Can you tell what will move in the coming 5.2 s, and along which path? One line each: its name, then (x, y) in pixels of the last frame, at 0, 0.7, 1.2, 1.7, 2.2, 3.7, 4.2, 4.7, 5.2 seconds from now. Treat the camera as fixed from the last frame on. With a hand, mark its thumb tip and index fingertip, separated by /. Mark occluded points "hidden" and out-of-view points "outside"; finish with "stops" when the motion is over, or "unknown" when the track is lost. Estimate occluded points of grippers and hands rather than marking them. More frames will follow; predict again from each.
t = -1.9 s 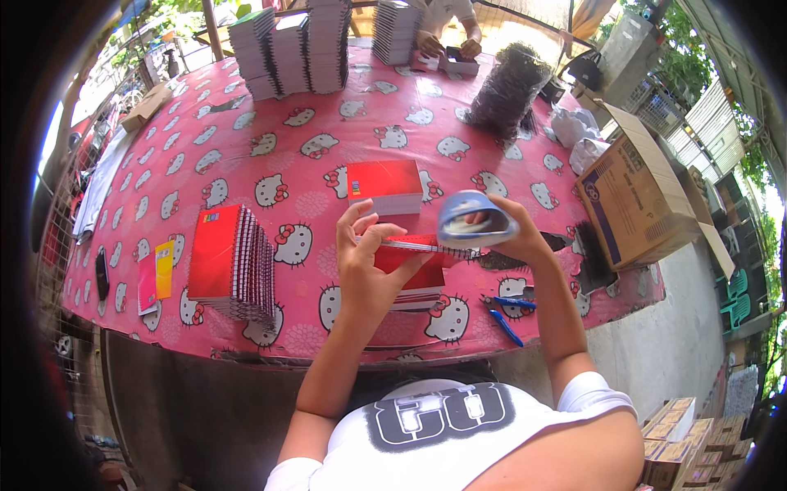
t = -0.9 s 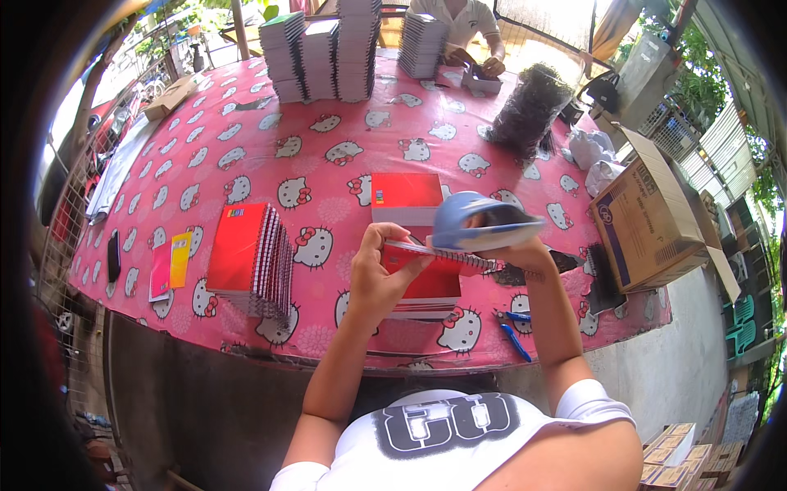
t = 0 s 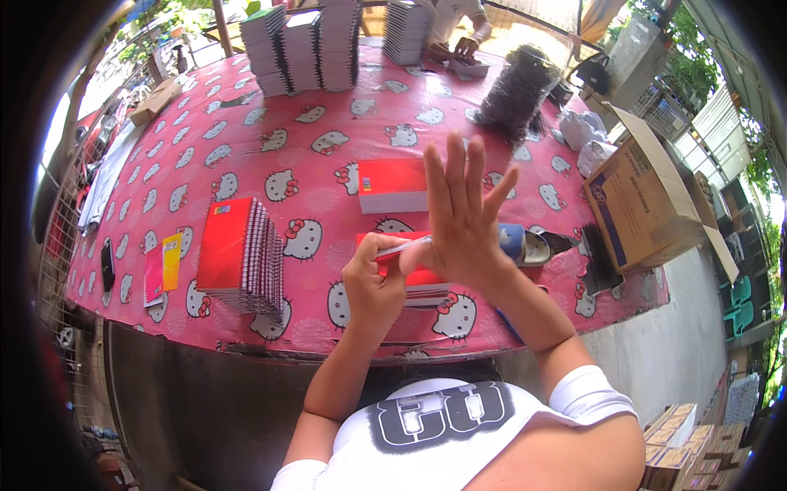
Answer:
blue-handled pliers: (507, 324) (507, 324) (507, 324) (507, 324) hidden (495, 310) (426, 321) (516, 288) (532, 296)
red spiral notebook: (408, 247) (412, 251) (411, 254) (424, 255) (405, 251) (399, 254) (408, 250) (223, 249) (225, 245)
red spiral notebook: (421, 276) (421, 276) (421, 276) (421, 276) (421, 276) (421, 276) (421, 276) (421, 276) (392, 254)
left hand: (411, 249)/(399, 243) (407, 257)/(395, 243) (408, 259)/(394, 250) (408, 260)/(393, 251) (407, 259)/(391, 242) (417, 291)/(409, 280) (395, 287)/(389, 287) (189, 273)/(189, 274) (187, 333)/(176, 321)
right hand: (396, 271)/(442, 160) (434, 250)/(435, 236) (427, 252)/(431, 244) (461, 249)/(474, 232) (424, 282)/(419, 252) (484, 323)/(493, 295) (442, 319)/(428, 312) (495, 291)/(509, 263) (384, 292)/(372, 284)

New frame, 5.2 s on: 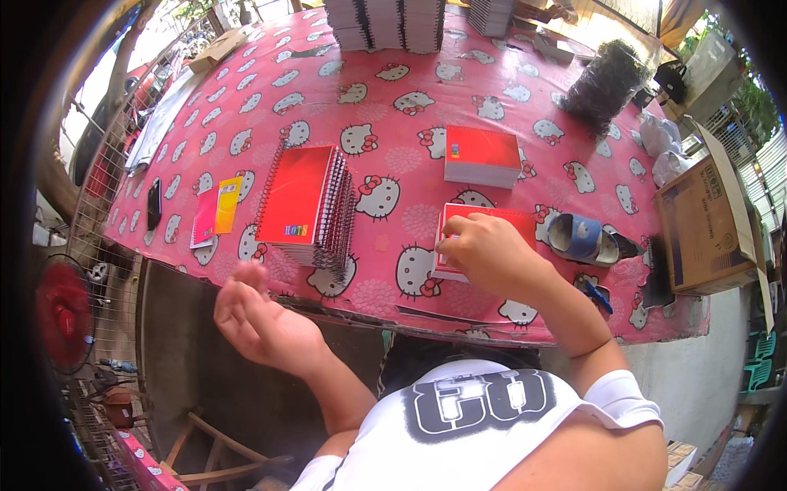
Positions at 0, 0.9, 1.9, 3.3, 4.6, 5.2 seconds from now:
blue slide sandal: (583, 239) (583, 239) (583, 239) (583, 239) (583, 239) (593, 210)
red spiral notebook: (492, 230) (488, 227) (508, 235) (508, 237) (504, 239) (512, 237)
black spiral coil: hidden hidden hidden (559, 254) (534, 245) (562, 256)
left hand: (243, 282)/(231, 268) (450, 222)/(441, 193) (482, 246)/(481, 206) (516, 252)/(507, 234) (505, 244)/(503, 227) (523, 247)/(514, 228)
right hand: (459, 265)/(448, 254) (481, 274)/(471, 248) (505, 257)/(521, 241) (545, 253)/(548, 241) (530, 247)/(538, 239) (601, 237)/(611, 223)

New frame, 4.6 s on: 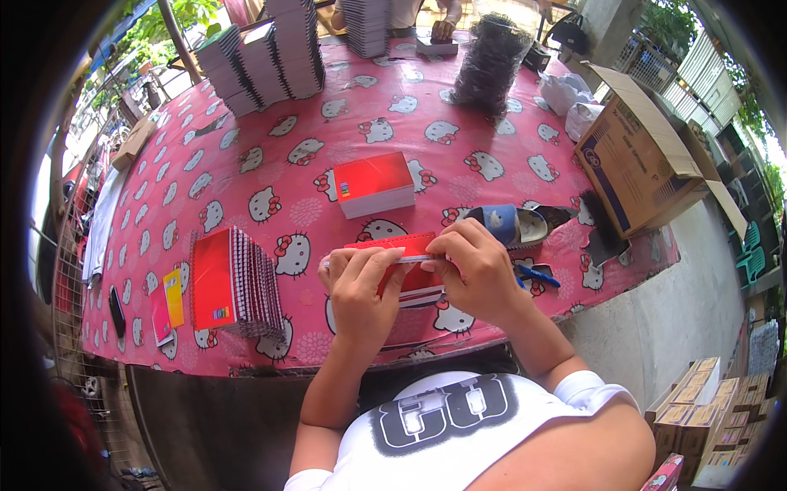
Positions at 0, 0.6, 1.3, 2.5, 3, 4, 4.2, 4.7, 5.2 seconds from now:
blue slide sandal: (507, 226) (501, 194) (481, 187) (529, 227) stops
blue-handled pliers: (532, 276) (532, 276) (532, 276) (500, 289) (436, 308) (521, 287) stops
red spiral notebook: (396, 264) (407, 258) (395, 250) (387, 251) (381, 252) (222, 284) (215, 280) stops
red spiral notebook: (412, 245) (412, 245) (412, 245) (412, 245) (412, 245) (402, 261) (413, 261) stops
black spiral coil: (433, 258) (469, 257) (436, 250) (414, 245) (411, 247) hidden hidden hidden hidden
left hand: (407, 265)/(398, 250) (427, 262)/(410, 247) (399, 255)/(380, 235) (412, 291)/(411, 284) (406, 293)/(402, 284) (229, 232)/(239, 205) (219, 236)/(214, 201) (364, 264)/(357, 234) (368, 257)/(361, 241)
right hand: (430, 260)/(434, 251) (518, 218)/(525, 201) (461, 219)/(455, 193) (493, 303)/(498, 274) (442, 324)/(437, 295) (424, 253)/(439, 236) (435, 251)/(446, 231) (441, 251)/(454, 231) (440, 252)/(461, 232)

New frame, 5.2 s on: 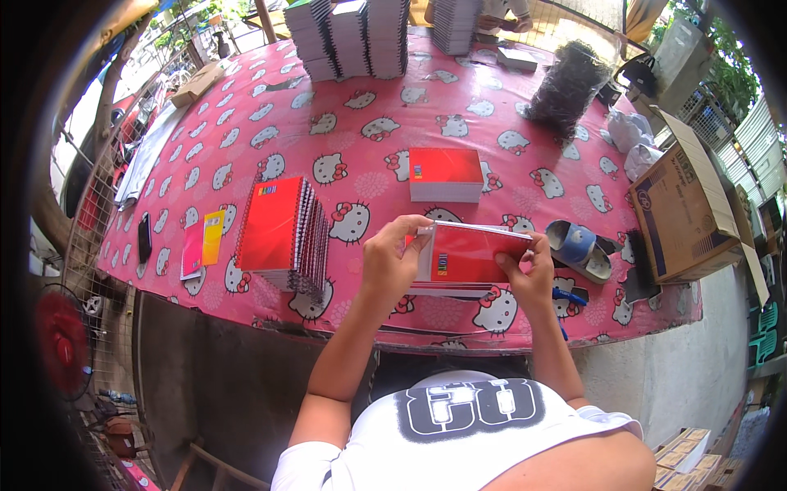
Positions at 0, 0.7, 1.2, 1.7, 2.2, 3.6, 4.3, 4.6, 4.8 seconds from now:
left hand: (428, 239)/(426, 223) (427, 240)/(433, 224) (433, 250)/(450, 233) (413, 243)/(414, 233) (442, 253)/(429, 226) (473, 257)/(472, 246) (485, 255)/(478, 243) (481, 255)/(473, 245) (482, 263)/(473, 255)
right hand: (495, 252)/(518, 238) (500, 254)/(516, 236) (505, 252)/(513, 236) (494, 254)/(511, 237) (490, 258)/(514, 234) (622, 253)/(641, 253) (638, 249)/(640, 240) (584, 251)/(581, 238) (529, 265)/(530, 247)

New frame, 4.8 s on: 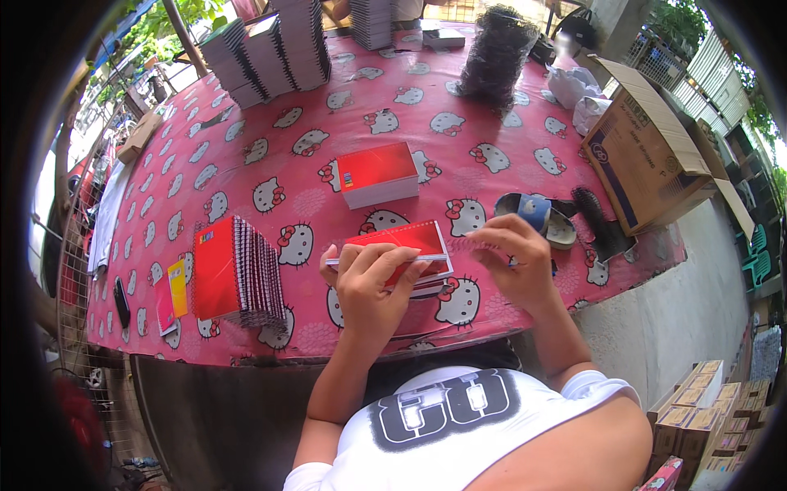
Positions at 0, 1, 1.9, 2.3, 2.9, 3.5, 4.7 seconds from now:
blue slide sandal: (536, 218) (536, 218) (530, 216) (528, 195) (509, 201) (431, 192) (512, 152)
red spiral notebook: (393, 264) (393, 263) (390, 256) (400, 249) (394, 250) (394, 245) (395, 244)
black spiral coil: (489, 249) (432, 254) (459, 246) (460, 248) (439, 251) (416, 238) (407, 236)
left hand: (421, 261)/(411, 255) (419, 266)/(416, 246) (417, 256)/(406, 234) (420, 254)/(404, 241) (403, 254)/(383, 237) (380, 248)/(354, 227) (361, 247)/(350, 226)
right hand: (475, 251)/(470, 233) (437, 258)/(440, 245) (546, 237)/(559, 215) (516, 204)/(521, 187) (462, 212)/(452, 180) (436, 225)/(430, 198) (524, 184)/(532, 167)

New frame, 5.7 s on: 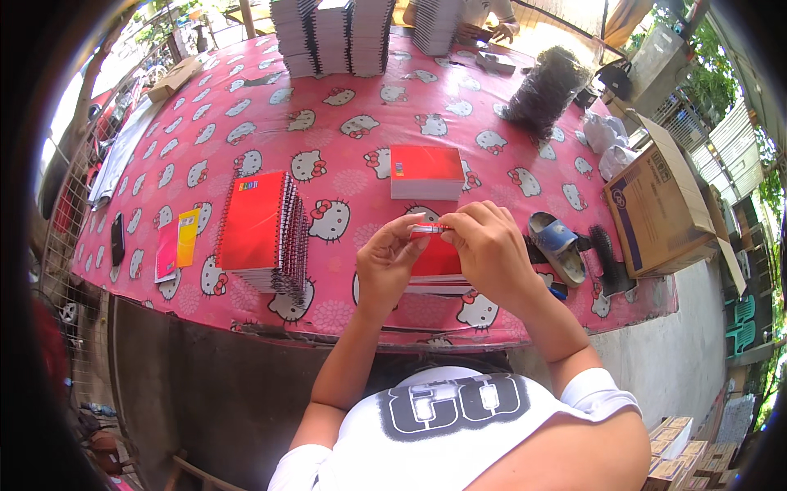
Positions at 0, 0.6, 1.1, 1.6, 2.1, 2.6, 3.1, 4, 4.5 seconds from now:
blue-handled pliers: (557, 292) (557, 292) (557, 292) hidden hidden hidden (532, 297) (509, 296) (529, 288)
red spiral notebook: (433, 236) (434, 240) (428, 242) (429, 237) (426, 243) (437, 243) (447, 231) (420, 235) (247, 217)
black spiral coil: (433, 228) (439, 235) (430, 237) (427, 223) (435, 230) (443, 238) (478, 222) (419, 214) (217, 217)
left hand: (425, 239)/(420, 216) (423, 242)/(421, 220) (422, 245)/(418, 224) (417, 242)/(413, 216) (412, 246)/(408, 222) (414, 245)/(410, 230) (452, 272)/(450, 260) (377, 252)/(362, 264) (200, 247)/(195, 238)
right hand: (451, 236)/(447, 223) (443, 241)/(449, 227) (435, 234)/(443, 231) (434, 251)/(439, 217) (430, 265)/(431, 234) (437, 254)/(444, 207) (530, 309)/(547, 287) (513, 303)/(502, 286) (497, 282)/(508, 264)

